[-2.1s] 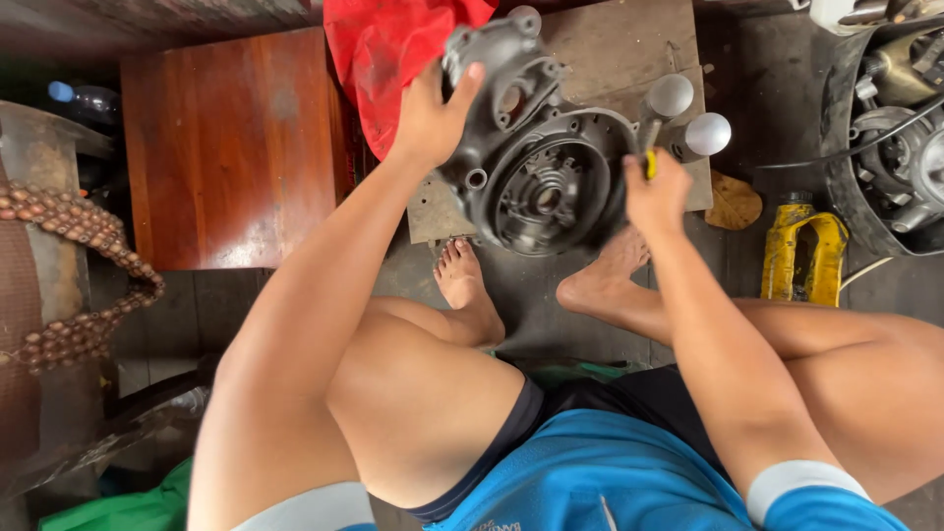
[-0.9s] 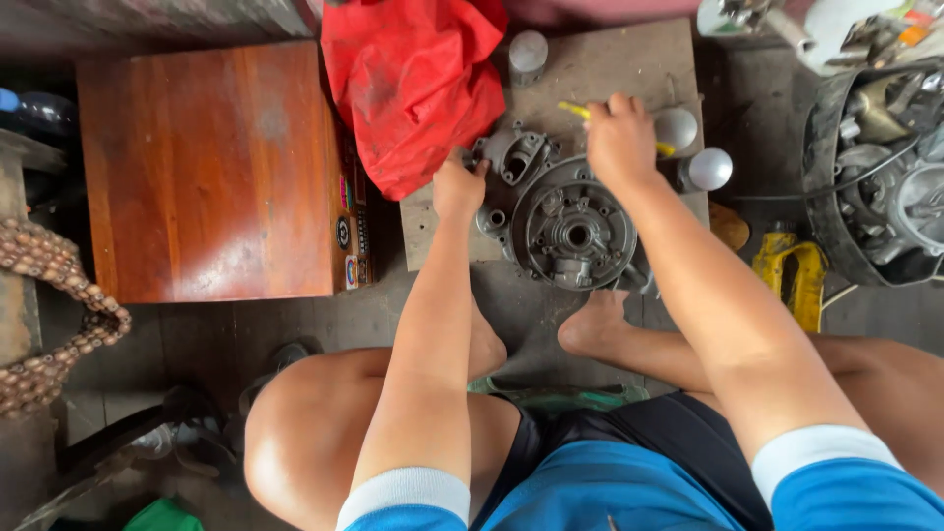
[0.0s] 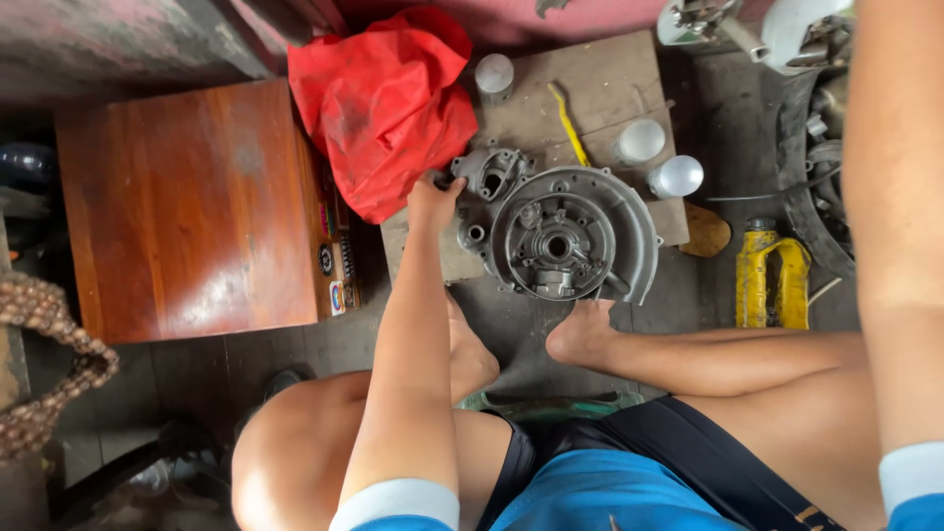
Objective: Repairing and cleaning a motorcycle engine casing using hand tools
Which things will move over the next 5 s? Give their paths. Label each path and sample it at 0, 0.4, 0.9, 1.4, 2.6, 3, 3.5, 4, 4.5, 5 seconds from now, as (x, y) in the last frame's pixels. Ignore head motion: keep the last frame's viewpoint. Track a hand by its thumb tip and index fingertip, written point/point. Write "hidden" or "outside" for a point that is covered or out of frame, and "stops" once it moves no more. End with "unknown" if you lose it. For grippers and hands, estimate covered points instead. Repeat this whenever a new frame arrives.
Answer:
long screwdriver with brown handle: hidden hidden (815, 231) (655, 322) (609, 270) (578, 237) (569, 215) stops
yellow-handled pliers: hidden hidden hidden hidden hidden hidden hidden outside outside (705, 35)
left hand: (462, 178)/(445, 177) (465, 174)/(443, 176) (631, 216)/(606, 182) (721, 345)/(712, 336) (677, 302)/(666, 282) (644, 252)/(630, 232) (619, 216)/(594, 210) (607, 214)/(587, 206) (612, 216)/(591, 206) (620, 207)/(605, 205)
right hand: outside (655, 214)/(690, 215) (655, 287)/(668, 273) (819, 340)/(774, 292) outside (771, 139)/(774, 97) outside outside outside unknown

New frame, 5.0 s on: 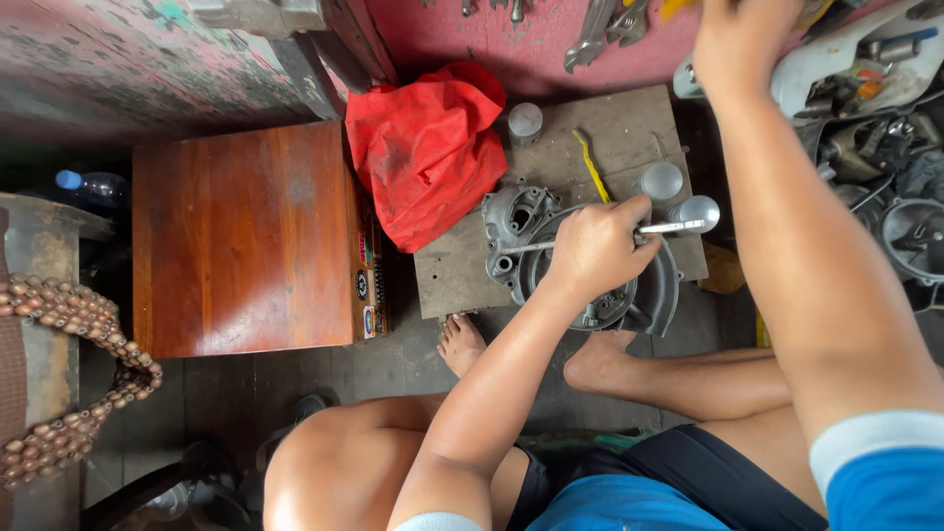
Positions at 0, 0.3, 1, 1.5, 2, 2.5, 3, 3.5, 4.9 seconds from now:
long screwdriver with brown handle: (597, 239) (600, 236) (643, 287) (663, 275) (642, 273) (576, 229) (604, 231) (590, 228) (550, 218)
yellow-handled pliers: (725, 85) (767, 154) (761, 305) outside (854, 302) (795, 282) (791, 276) (787, 279) (722, 300)
left hand: (650, 232)/(636, 229) (653, 230)/(633, 217) (693, 275)/(683, 253) (710, 291)/(700, 263) (685, 243)/(673, 241) (607, 220)/(593, 235) (659, 234)/(641, 253) (641, 228)/(621, 244) (595, 220)/(592, 195)

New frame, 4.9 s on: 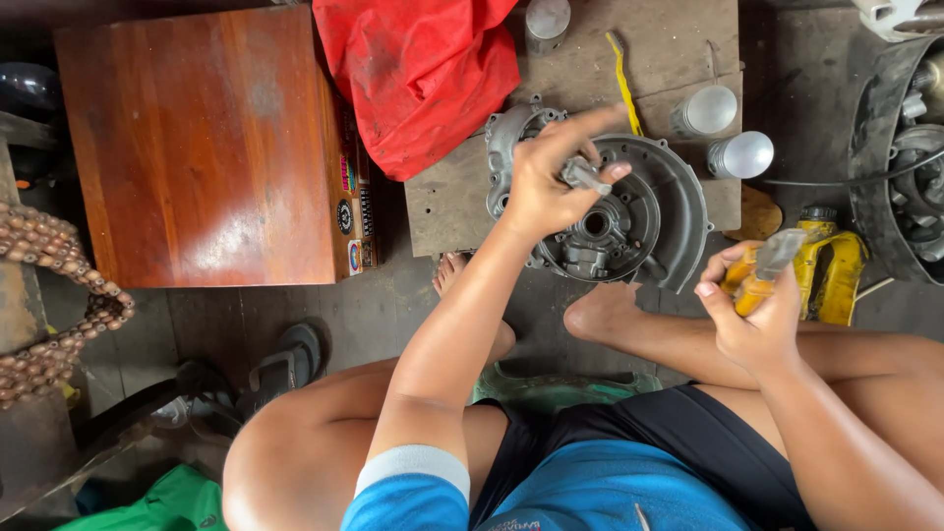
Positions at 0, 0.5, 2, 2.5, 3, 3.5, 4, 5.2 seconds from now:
long screwdriver with brown handle: (572, 170) (534, 154) (559, 150) (683, 132) (671, 70) (862, 105) stops
yellow-handled pliers: (765, 268) (740, 213) (763, 247) (794, 218) (907, 226) (933, 230) outside outside
left hand: (628, 166)/(629, 133) (579, 121)/(542, 149) (581, 117)/(544, 152) (711, 177)/(697, 141) (694, 135)/(687, 102) outside unknown
right hand: (706, 281)/(729, 260) (701, 227)/(740, 198) (745, 268)/(780, 240) (753, 251)/(790, 217) (839, 251)/(872, 230) (858, 254)/(900, 227) (885, 262)/(926, 238) outside

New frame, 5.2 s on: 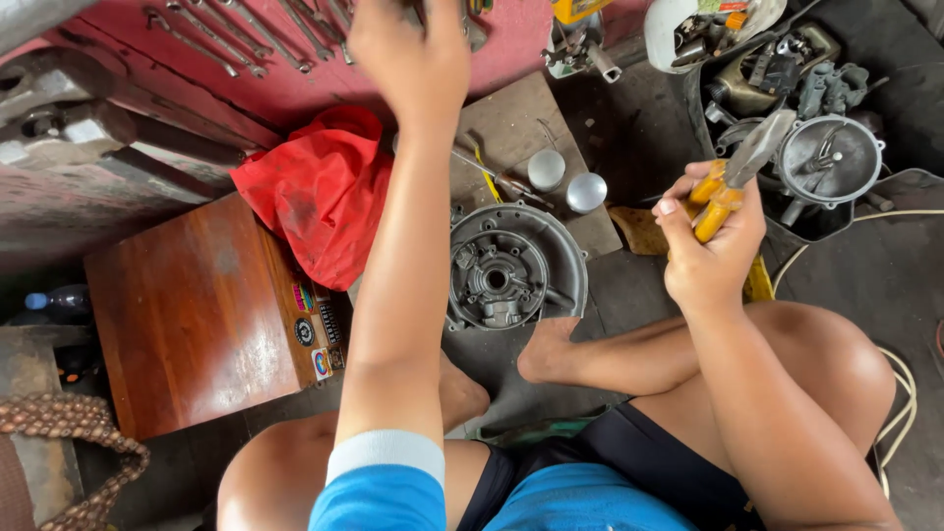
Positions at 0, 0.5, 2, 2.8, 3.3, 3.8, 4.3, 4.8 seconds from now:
yellow-handled pliers: (736, 177) (779, 184) (699, 197) (590, 197) (600, 200) (604, 207) (606, 210) (527, 252)
screwdriver with thick grey handle: hidden hidden (418, 224) (329, 274) (354, 235) (447, 264) (459, 258) (421, 228)
left hand: outside/(416, 13) outside (306, 245)/(328, 209) (297, 268)/(341, 261) (334, 232)/(368, 224) (470, 265)/(464, 252) (508, 265)/(482, 257) (453, 221)/(438, 226)
right hand: (668, 196)/(695, 174) (709, 198)/(734, 176) (597, 208)/(643, 182) (562, 222)/(570, 207) (572, 225)/(582, 212) (578, 230)/(586, 214) (581, 234)/(590, 219) (509, 262)/(520, 242)

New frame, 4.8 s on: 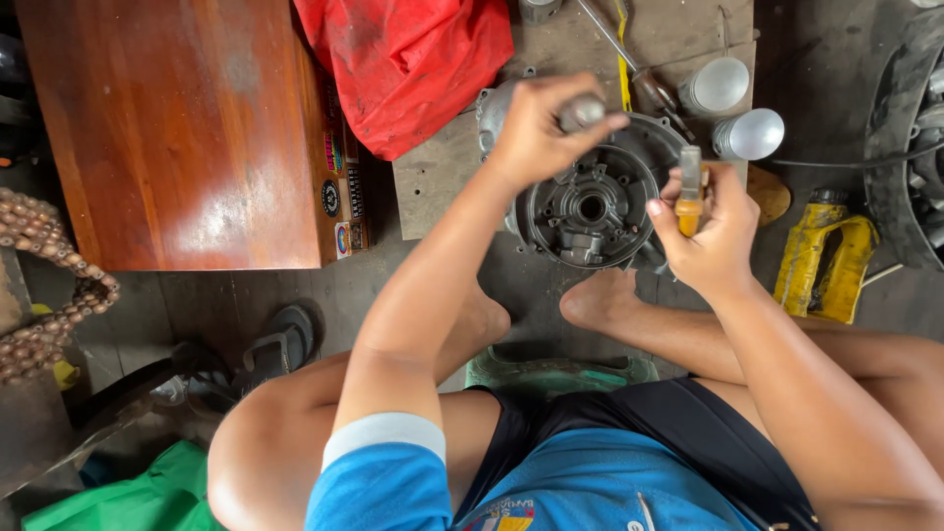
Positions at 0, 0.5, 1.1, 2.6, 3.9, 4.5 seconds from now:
yellow-handled pliers: (689, 192) (734, 184) (768, 263) (706, 148) (773, 223) (751, 212)
screwdriver with thick grey handle: (572, 115) (544, 88) (538, 96) (582, 126) (602, 159) (560, 159)
left hand: (626, 120)/(598, 120) (604, 91)/(580, 83) (586, 94)/(556, 109) (625, 135)/(608, 123) (640, 189)/(643, 154) (615, 162)/(598, 159)
right hand: (657, 196)/(682, 175) (681, 190)/(713, 172) (717, 257)/(747, 246) (694, 155)/(708, 124) (712, 218)/(748, 205) (691, 210)/(722, 197)

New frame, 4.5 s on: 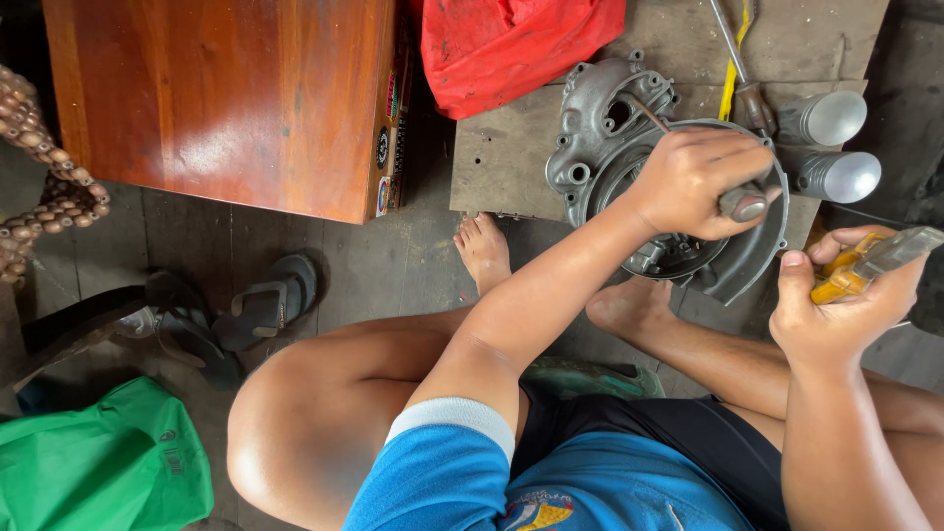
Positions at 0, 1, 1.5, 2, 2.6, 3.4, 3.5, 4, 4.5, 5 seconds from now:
grey metal engine casing: (664, 180) (664, 180) (669, 186) (675, 165) (700, 178) (673, 160) stops
yellow-handled pliers: (873, 264) (786, 230) (795, 237) (803, 207) (848, 211) (835, 124) (840, 134) (819, 286) (806, 282) (793, 281)
screwdriver with thick grey handle: (705, 170) (652, 177) (547, 106) (517, 116) (546, 118) (487, 136) (504, 94) (665, 248) (631, 230) (639, 235)
silver piston: (841, 177) (841, 177) (841, 177) (841, 177) (875, 170) outside stops
left hand: (781, 188)/(749, 178) (700, 208)/(679, 207) (603, 105)/(630, 66) (575, 106)/(599, 48) (588, 115)/(616, 74) (536, 122)/(521, 114) (553, 94)/(522, 102) (731, 270)/(712, 256) (676, 242)/(663, 244) (701, 256)/(667, 252)
right hand: (801, 247)/(844, 242) (746, 243)/(792, 248) (753, 262)/(789, 247) (771, 231)/(811, 215) (805, 234)/(850, 216) (796, 160)/(843, 138) (801, 168)/(846, 148) (779, 298)/(821, 287) (765, 297)/(805, 282) (755, 296)/(794, 282)

